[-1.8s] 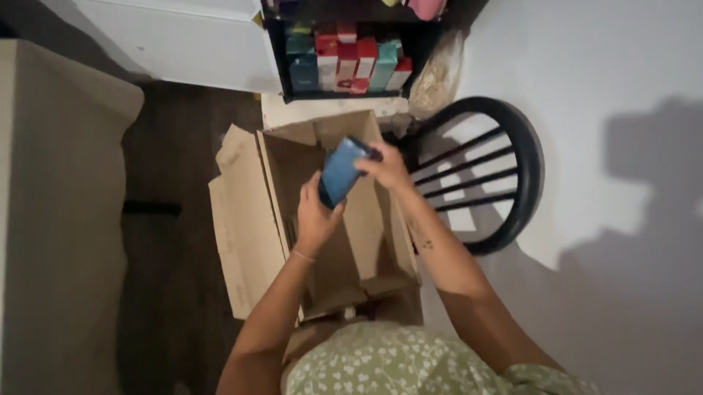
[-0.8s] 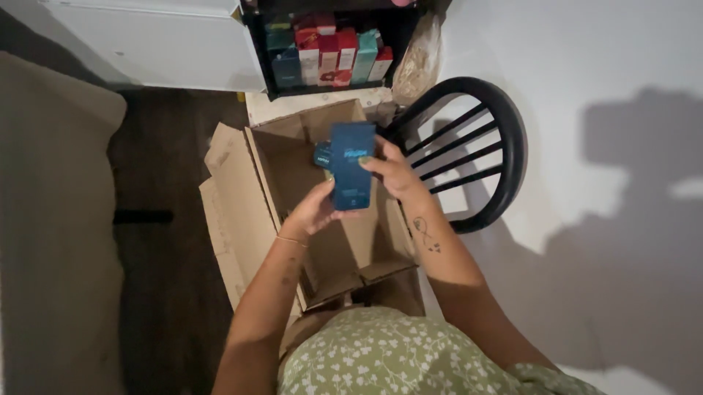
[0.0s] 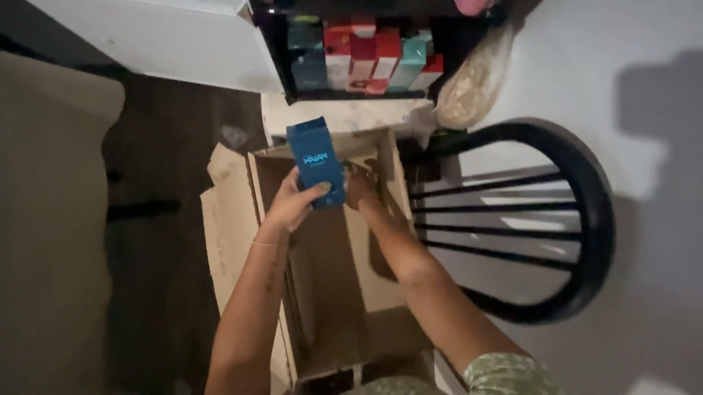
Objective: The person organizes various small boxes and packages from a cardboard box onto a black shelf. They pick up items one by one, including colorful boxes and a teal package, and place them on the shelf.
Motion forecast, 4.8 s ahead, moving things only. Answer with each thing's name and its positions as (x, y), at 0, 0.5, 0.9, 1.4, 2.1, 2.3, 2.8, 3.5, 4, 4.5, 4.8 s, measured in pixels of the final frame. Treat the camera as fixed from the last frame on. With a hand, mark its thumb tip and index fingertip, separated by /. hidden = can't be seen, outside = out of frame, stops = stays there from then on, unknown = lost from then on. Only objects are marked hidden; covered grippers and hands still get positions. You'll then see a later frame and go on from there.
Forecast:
tall blue Kaiak box: (316, 162) (321, 146) (339, 166) (363, 153) (399, 143) (402, 144) (389, 137) (380, 142) stops
small dark teal box: (345, 185) (358, 177) (368, 172) (334, 141) (372, 120) (374, 122) (359, 128) (350, 136) (353, 142) stops
left hand: (339, 186)/(323, 163) (343, 175)/(328, 149) (349, 177)/(343, 171) (374, 172)/(358, 158) (390, 168)/(378, 137) (393, 168)/(379, 139) (391, 162)/(371, 146) (392, 164)/(367, 152) (396, 169)/(371, 157) stops
right hand: (340, 189)/(348, 165) (329, 196)/(334, 181) (345, 177)/(371, 155) (390, 144)/(404, 129) (383, 158)/(410, 141) (386, 156)/(413, 142) (395, 152)/(410, 142) (405, 155)/(405, 135) (403, 159)/(405, 139) (399, 157)/(408, 136) (397, 156)/(406, 135)

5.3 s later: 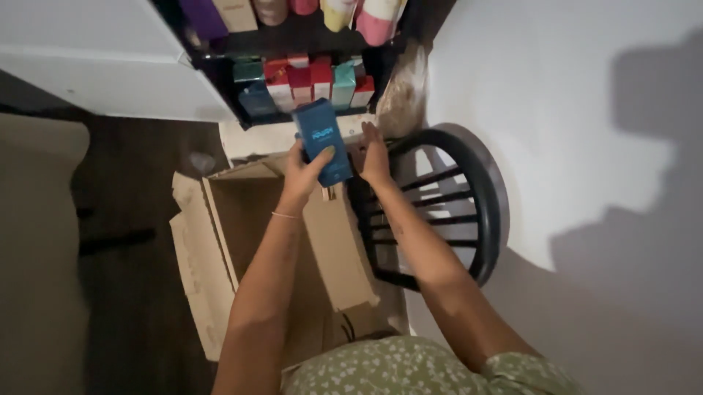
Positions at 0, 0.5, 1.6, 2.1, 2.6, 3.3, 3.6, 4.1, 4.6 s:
tall blue Kaiak box: (323, 140) (303, 171) (289, 177) (308, 165) (302, 172) (289, 179) (304, 171) (313, 167) (316, 169)
small dark teal box: (293, 154) (285, 141) (273, 151) (287, 153) (286, 157) (284, 162) (283, 164) (294, 155) (298, 157)
small red and white box: (364, 91) (361, 92) (319, 121) stops
open cardboard box: (283, 269) (283, 269) (283, 269) (283, 269) (276, 276) (247, 280) stops
left hand: (336, 149)/(319, 136) (313, 171)/(294, 157) (301, 181)/(282, 168) (316, 174)/(294, 159) (310, 183)/(291, 169) (299, 187)/(276, 175) (319, 184)/(291, 176) (326, 182)/(300, 171) (329, 185)/(304, 173)
right hand: (366, 117)/(371, 114) (360, 102)/(361, 81) (317, 113)/(320, 108) (338, 112)/(338, 92) (307, 188)/(313, 175) (316, 182)/(321, 155) (356, 123)/(362, 96) (362, 107)/(358, 85) (368, 100)/(370, 63)

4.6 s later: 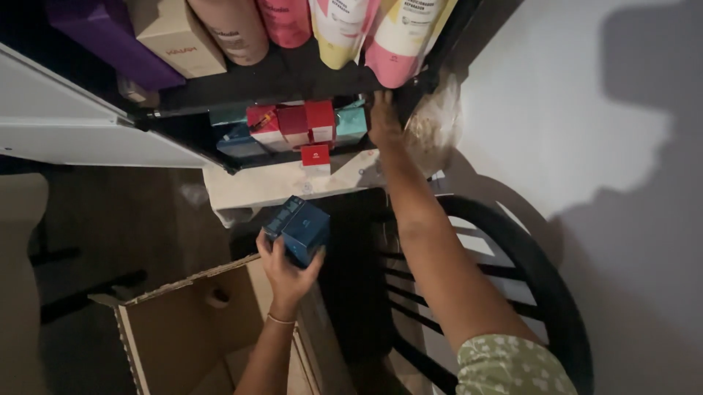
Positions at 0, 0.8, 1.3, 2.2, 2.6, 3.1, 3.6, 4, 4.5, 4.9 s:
tall blue Kaiak box: (306, 232) (306, 224) (306, 221) (299, 220) (298, 216) (298, 217) (301, 216) (304, 217) (303, 215) (314, 222)
small dark teal box: (283, 217) (280, 215) (280, 214) (272, 216) (269, 211) (268, 211) (269, 209) (272, 211) (270, 208) (286, 213)
white and pink box: hidden (376, 108) (368, 133) (279, 70) stops
left hand: (323, 251)/(290, 238) (322, 242)/(290, 229) (320, 240)/(289, 226) (314, 237)/(284, 220) (312, 231)/(285, 217) (314, 231)/(286, 217) (313, 231)/(285, 212) (317, 234)/(289, 216) (315, 232)/(288, 216) (318, 244)/(295, 222)
right hand: (374, 124)/(376, 81) (375, 129)/(392, 99) (370, 160)/(395, 124) (322, 100)/(309, 76) (314, 231)/(325, 211) (317, 230)/(326, 215) (323, 229)/(328, 220) (322, 232)/(327, 221) (325, 231)/(334, 222) (303, 247)/(331, 215)

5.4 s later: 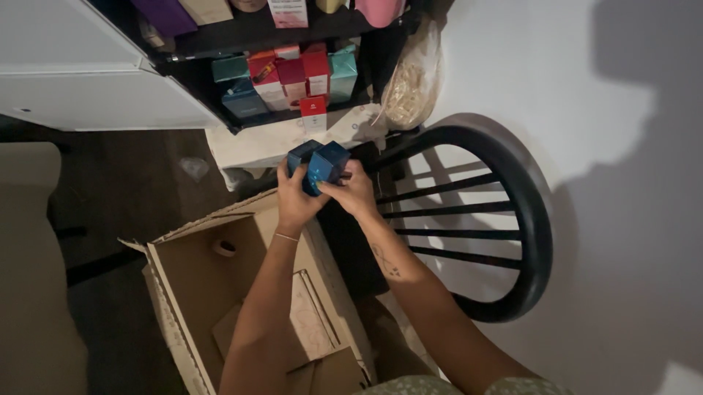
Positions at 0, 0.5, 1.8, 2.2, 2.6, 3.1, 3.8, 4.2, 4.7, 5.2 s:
tall blue Kaiak box: (326, 167) (303, 160) (309, 158) (308, 157) (310, 158) (317, 159) (367, 108) (370, 88) (367, 74) (369, 68)
small dark teal box: (301, 157) (275, 156) (278, 158) (278, 159) (279, 160) (289, 155) (295, 160) stops
small red and white box: (313, 113) (313, 113) (365, 112) (371, 70) (364, 63) (366, 48) stops
left hand: (331, 186)/(311, 164) (319, 171)/(291, 158) (319, 177)/(292, 168) (318, 181)/(292, 167) (321, 181)/(294, 167) (323, 186)/(297, 172) (326, 187)/(299, 167) stops
right hand: (318, 183)/(337, 165) (324, 150)/(333, 141) (381, 102)/(375, 110) (358, 78)/(379, 60) (360, 91)/(368, 58) (310, 192)/(323, 145) (360, 115)/(378, 101) (359, 96)/(388, 83) (355, 85)/(383, 71) (359, 91)/(382, 71)

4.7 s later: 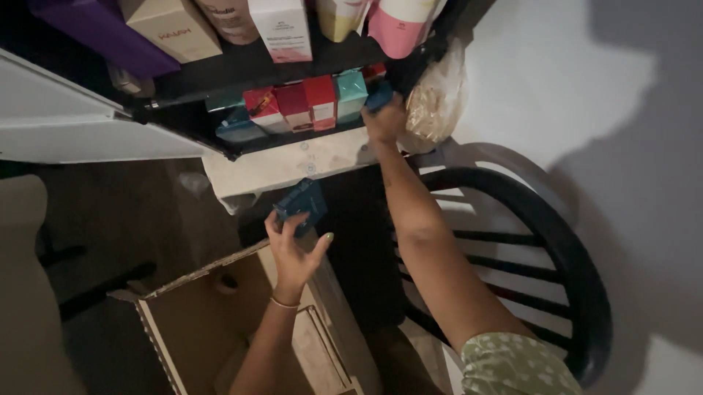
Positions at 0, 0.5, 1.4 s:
small dark teal box: (301, 205) (305, 207) (333, 188)
left hand: (332, 235)/(306, 216) (335, 237)/(310, 218) (334, 214)/(329, 207)
right hand: (365, 108)/(396, 92) (369, 110)/(393, 87) (363, 190)/(356, 183)

